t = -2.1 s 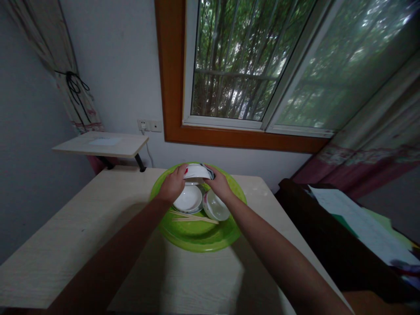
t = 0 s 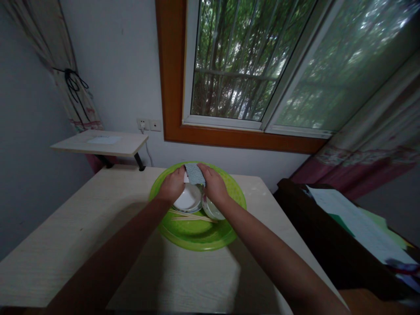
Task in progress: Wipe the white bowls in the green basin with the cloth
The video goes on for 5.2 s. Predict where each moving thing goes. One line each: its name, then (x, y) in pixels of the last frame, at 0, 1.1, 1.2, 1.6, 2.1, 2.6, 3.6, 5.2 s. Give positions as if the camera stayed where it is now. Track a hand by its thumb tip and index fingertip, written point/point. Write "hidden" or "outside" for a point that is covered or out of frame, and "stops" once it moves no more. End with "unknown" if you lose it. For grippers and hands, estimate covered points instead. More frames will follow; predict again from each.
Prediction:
white bowl with red flower pattern: (192, 176) (194, 175) (195, 175) (198, 177) (195, 177) (198, 178) (196, 177) (201, 175)
grey-blue cloth: (195, 174) (199, 172) (197, 173) (208, 167) (196, 173) (208, 165) (204, 167) (213, 166)
left hand: (180, 179)/(186, 168) (183, 179)/(188, 169) (183, 178)/(188, 168) (188, 179)/(189, 167) (184, 179)/(190, 171) (187, 179)/(188, 168) (184, 176)/(189, 165) (189, 177)/(190, 168)
right hand: (204, 182)/(196, 165) (206, 179)/(198, 166) (206, 179)/(197, 166) (208, 172)/(205, 167) (205, 180)/(195, 167) (209, 172)/(205, 165) (208, 177)/(201, 166) (209, 173)/(207, 171)

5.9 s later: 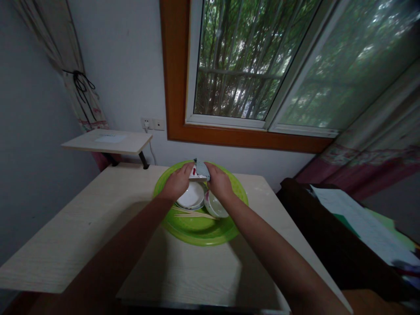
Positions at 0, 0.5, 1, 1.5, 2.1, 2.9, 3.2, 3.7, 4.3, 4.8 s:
grey-blue cloth: (202, 169) (210, 165) (206, 167) (204, 166) (201, 168) (212, 167) (208, 168) (199, 171) (214, 169) (200, 168)
left hand: (186, 176)/(193, 164) (190, 175)/(191, 165) (185, 177)/(191, 164) (182, 175)/(188, 159) (183, 176)/(189, 161) (186, 170)/(188, 160) (189, 176)/(190, 161) (186, 179)/(194, 166) (192, 171)/(195, 166) (185, 166)/(188, 167)
right hand: (210, 178)/(204, 163) (212, 173)/(208, 165) (209, 175)/(204, 165) (208, 176)/(204, 163) (204, 178)/(201, 162) (208, 173)/(205, 174) (207, 174)/(205, 175) (209, 179)/(202, 165) (209, 172)/(208, 170) (200, 177)/(199, 170)

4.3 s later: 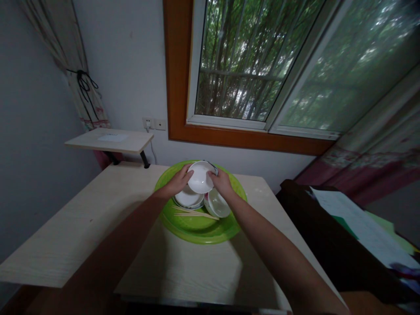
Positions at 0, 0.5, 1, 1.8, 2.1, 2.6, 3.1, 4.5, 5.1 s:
grey-blue cloth: (215, 169) (200, 168) (195, 177) (190, 176) (196, 173) (192, 175) (197, 172) (196, 171) (190, 176)
left hand: (192, 171)/(195, 166) (186, 166)/(189, 166) (189, 168)/(190, 167) (188, 167)/(189, 166) (188, 167)/(190, 167) (186, 166)/(186, 163) (189, 167)/(190, 166) (188, 166)/(189, 166) (185, 165)/(186, 163)
right hand: (209, 172)/(208, 170) (200, 177)/(199, 170) (199, 180)/(191, 174) (191, 191)/(187, 186) (189, 195)/(189, 176) (189, 197)/(192, 188) (189, 201)/(190, 176) (188, 201)/(187, 177) (190, 198)/(190, 189)

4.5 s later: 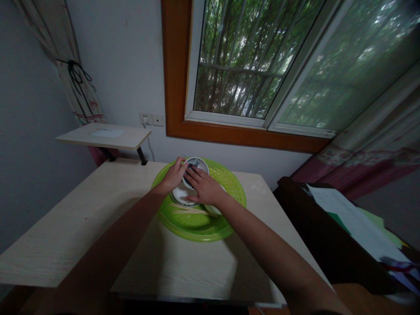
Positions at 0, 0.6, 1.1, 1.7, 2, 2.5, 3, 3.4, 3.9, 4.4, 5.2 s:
grey-blue cloth: (194, 168) (188, 173) (191, 171) (190, 172) (191, 171) (193, 168) (210, 166) (213, 164) (205, 160) (210, 165) (192, 163)
left hand: (186, 163)/(187, 163) (184, 162)/(184, 159) (184, 162)/(184, 161) (183, 162)/(183, 160) (185, 163)/(185, 161) (187, 162)/(186, 153) (196, 179)/(192, 156) (198, 183)/(191, 165) (194, 173)/(184, 161) (190, 165)/(187, 161) (190, 172)/(193, 165)
right hand: (186, 199)/(185, 174) (188, 195)/(188, 186) (194, 188)/(190, 178) (191, 191)/(188, 183) (189, 188)/(187, 182) (193, 180)/(194, 181) (203, 173)/(201, 169) (209, 165)/(207, 168) (197, 176)/(200, 164) (193, 185)/(200, 163) (196, 176)/(189, 168)

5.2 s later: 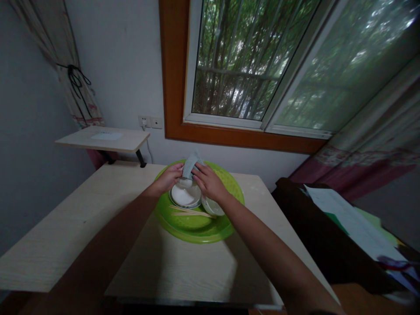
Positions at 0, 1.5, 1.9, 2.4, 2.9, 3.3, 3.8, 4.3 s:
grey-blue cloth: (191, 165) (193, 167) (203, 165) (207, 166) (193, 166) (204, 165) (203, 163) (198, 164)
right hand: (194, 178)/(188, 170) (197, 179)/(189, 171) (205, 168)/(199, 170) (206, 167)/(201, 174) (196, 179)/(189, 171) (203, 169)/(198, 166) (200, 173)/(197, 170) (200, 173)/(194, 165)

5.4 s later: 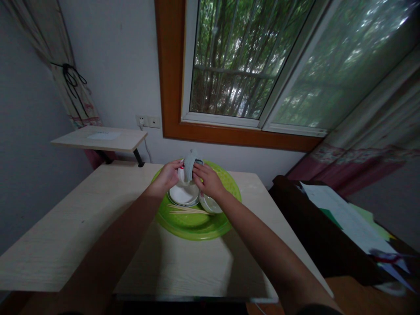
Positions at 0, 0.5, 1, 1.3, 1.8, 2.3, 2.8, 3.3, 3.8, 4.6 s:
white bowl with red flower pattern: hidden hidden (191, 165) (192, 166) (194, 175) (195, 175) (194, 171) (196, 172) (184, 165) (183, 168)
grey-blue cloth: (192, 164) (192, 162) (204, 164) (212, 165) (209, 166) (210, 165) (212, 164) (205, 163) (199, 161) (197, 162)
right hand: (194, 176)/(187, 169) (196, 172)/(191, 161) (207, 163)/(199, 167) (207, 163)/(204, 166) (203, 168)/(202, 169) (205, 165)/(203, 168) (207, 163)/(203, 163) (210, 160)/(205, 165) (198, 173)/(197, 174) (195, 177)/(195, 177)

